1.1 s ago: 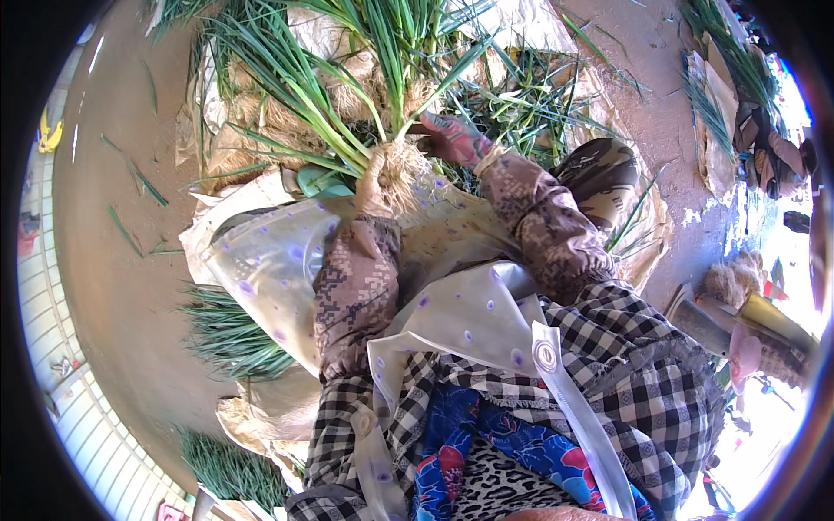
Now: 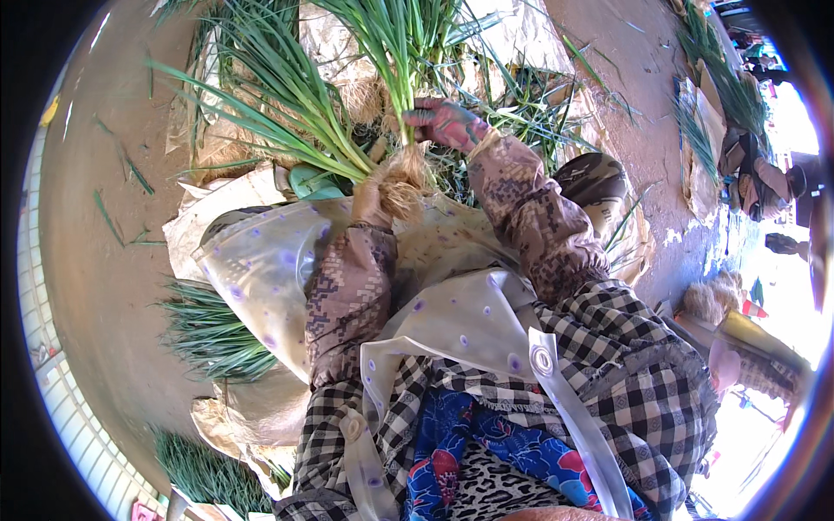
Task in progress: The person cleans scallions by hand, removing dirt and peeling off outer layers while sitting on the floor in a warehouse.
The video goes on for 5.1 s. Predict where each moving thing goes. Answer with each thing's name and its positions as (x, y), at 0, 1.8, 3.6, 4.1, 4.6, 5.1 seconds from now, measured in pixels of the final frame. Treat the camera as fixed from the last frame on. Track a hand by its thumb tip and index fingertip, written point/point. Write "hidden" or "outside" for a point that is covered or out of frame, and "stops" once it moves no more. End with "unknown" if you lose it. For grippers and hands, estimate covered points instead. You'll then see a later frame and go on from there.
bunch of scallions: (332, 130) (331, 145) (352, 133) (332, 146) (339, 143) (336, 141)
left hand: (392, 158)/(388, 145) (396, 165)/(395, 167) (390, 174)/(400, 174) (384, 179)/(391, 180) (391, 174)/(395, 170) (389, 168)/(394, 169)
right hand: (409, 113)/(401, 111) (387, 116)/(377, 120) (383, 145)/(385, 152) (447, 186)/(448, 185) (411, 130)/(401, 124) (415, 102)/(416, 105)

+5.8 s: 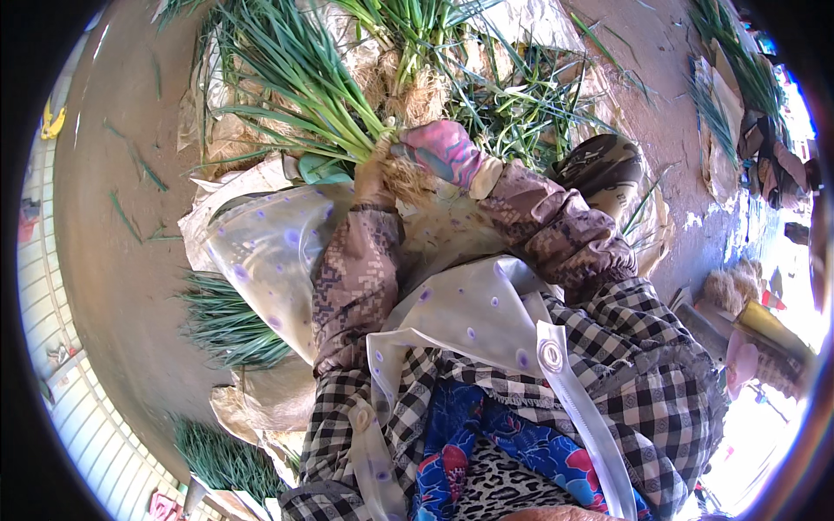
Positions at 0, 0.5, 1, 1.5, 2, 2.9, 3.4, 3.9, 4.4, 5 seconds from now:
bunch of scallions: (339, 115) (346, 82) (350, 84) (343, 92) (321, 101) (321, 114) (333, 138) (343, 127) (330, 86) (313, 104)
left hand: (386, 136)/(391, 137) (402, 94)/(407, 91) (405, 100)/(409, 94) (399, 117)/(407, 110) (386, 124)/(386, 125) (368, 155)/(379, 143) (375, 186)/(389, 171) (363, 173)/(385, 133) (351, 120)/(361, 106) (373, 130)/(377, 121)
right hand: (411, 144)/(403, 138) (562, 61)/(551, 54) (452, 116)/(444, 100) (513, 77)/(497, 67) (481, 101)/(477, 101) (467, 47)/(473, 27) (463, 47)/(450, 48) (593, 59)/(588, 56) (405, 103)/(407, 101) (426, 80)/(421, 83)

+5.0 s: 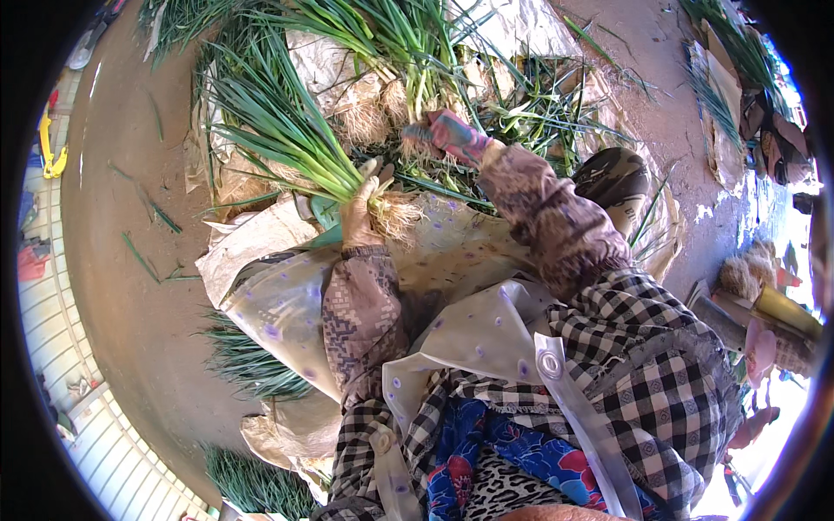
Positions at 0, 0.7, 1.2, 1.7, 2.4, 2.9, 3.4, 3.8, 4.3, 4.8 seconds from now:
bunch of scallions: (315, 156) (346, 159) (340, 162) (360, 164) (346, 166) (353, 166) (340, 170) (342, 176) (356, 152) (305, 153)
left hand: (375, 176)/(378, 166) (405, 185)/(406, 182) (404, 184)/(404, 182) (426, 186)/(432, 184) (393, 182)/(398, 178) (416, 185)/(418, 185) (409, 191)/(406, 192) (406, 189)/(405, 183) (407, 166)/(416, 162) (342, 168)/(350, 168)
right hand: (420, 120)/(415, 123) (415, 114)/(417, 121) (409, 130)/(411, 127) (445, 95)/(447, 91) (575, 67)/(563, 70) (428, 130)/(428, 131) (404, 138)/(394, 141) (459, 191)/(452, 186) (482, 209)/(485, 208) (529, 162)/(523, 159)

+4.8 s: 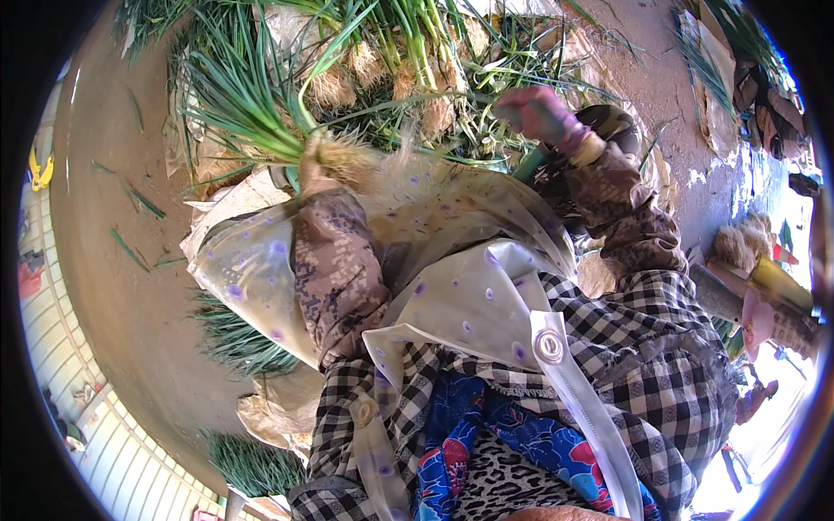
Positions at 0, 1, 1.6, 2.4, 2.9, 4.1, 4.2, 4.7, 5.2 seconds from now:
bunch of scallions: (267, 124) (300, 132) (311, 122) (308, 126) (148, 163) (302, 131) (298, 135) (287, 152) (302, 144)
left hand: (306, 135)/(315, 134) (346, 125)/(352, 119) (350, 126)/(353, 117) (354, 122)/(364, 113) (283, 134)/(293, 116) (358, 142)/(369, 139) (355, 151)/(363, 144) (356, 160)/(348, 151) (373, 159)/(363, 146)
right hand: (503, 111)/(498, 109) (395, 127)/(397, 122) (391, 154)/(379, 139) (408, 158)/(406, 151) (421, 107)/(434, 88) (472, 51)/(460, 59) (437, 52)/(429, 61) (390, 96)/(384, 99) (439, 96)/(430, 88)

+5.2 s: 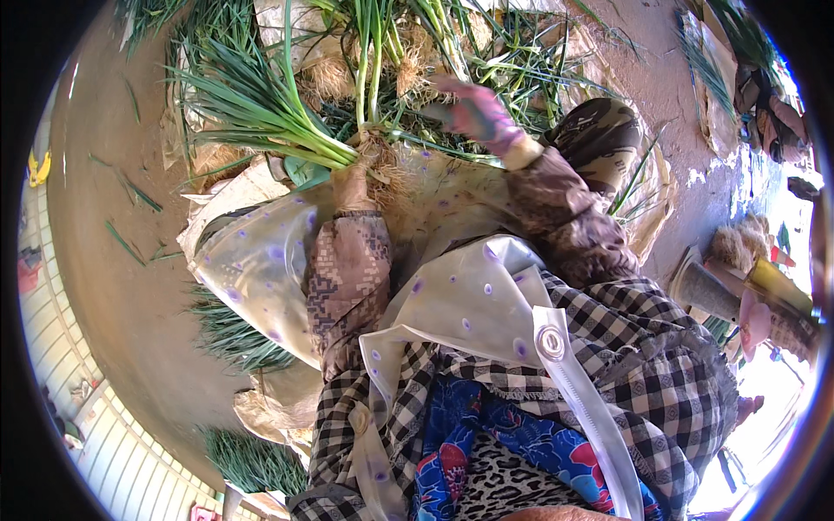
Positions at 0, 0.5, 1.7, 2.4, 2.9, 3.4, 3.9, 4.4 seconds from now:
bunch of scallions: (302, 134) (298, 135) (313, 145) (304, 142) (312, 134) (318, 129) (319, 132) (291, 145)
left hand: (376, 150)/(365, 136) (377, 151)/(367, 142) (370, 151)/(369, 143) (364, 133)/(373, 134) (374, 142)/(377, 142) (376, 144)/(390, 136) (382, 146)/(384, 146) (341, 153)/(348, 151)
right hand: (446, 86)/(435, 78) (403, 107)/(393, 105) (357, 89)/(368, 83) (488, 117)/(482, 118) (397, 130)/(388, 126) (420, 96)/(413, 95) (388, 119)/(394, 118) (401, 96)/(405, 96)

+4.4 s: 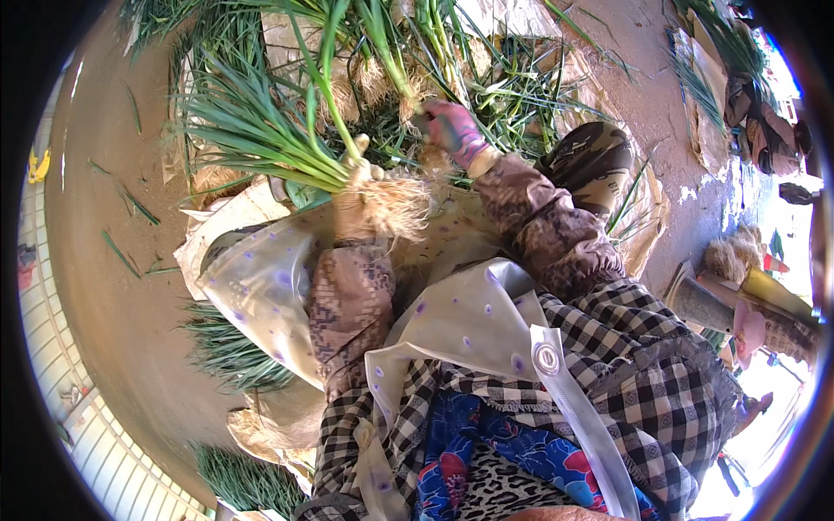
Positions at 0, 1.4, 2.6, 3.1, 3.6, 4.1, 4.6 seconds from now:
bunch of scallions: (306, 156) (325, 153) (324, 158) (303, 148) (287, 165) (317, 154) (303, 153)
left hand: (355, 169)/(361, 167) (402, 168)/(394, 164) (378, 160)/(379, 156) (353, 146)/(362, 144) (350, 161)/(360, 156) (368, 156)/(378, 153) (379, 168)/(389, 164)
right hand: (413, 118)/(416, 118) (403, 86)/(404, 92) (428, 208)/(419, 204) (517, 150)/(512, 144) (366, 157)/(361, 162) (430, 84)/(418, 62) (474, 182)/(466, 172)

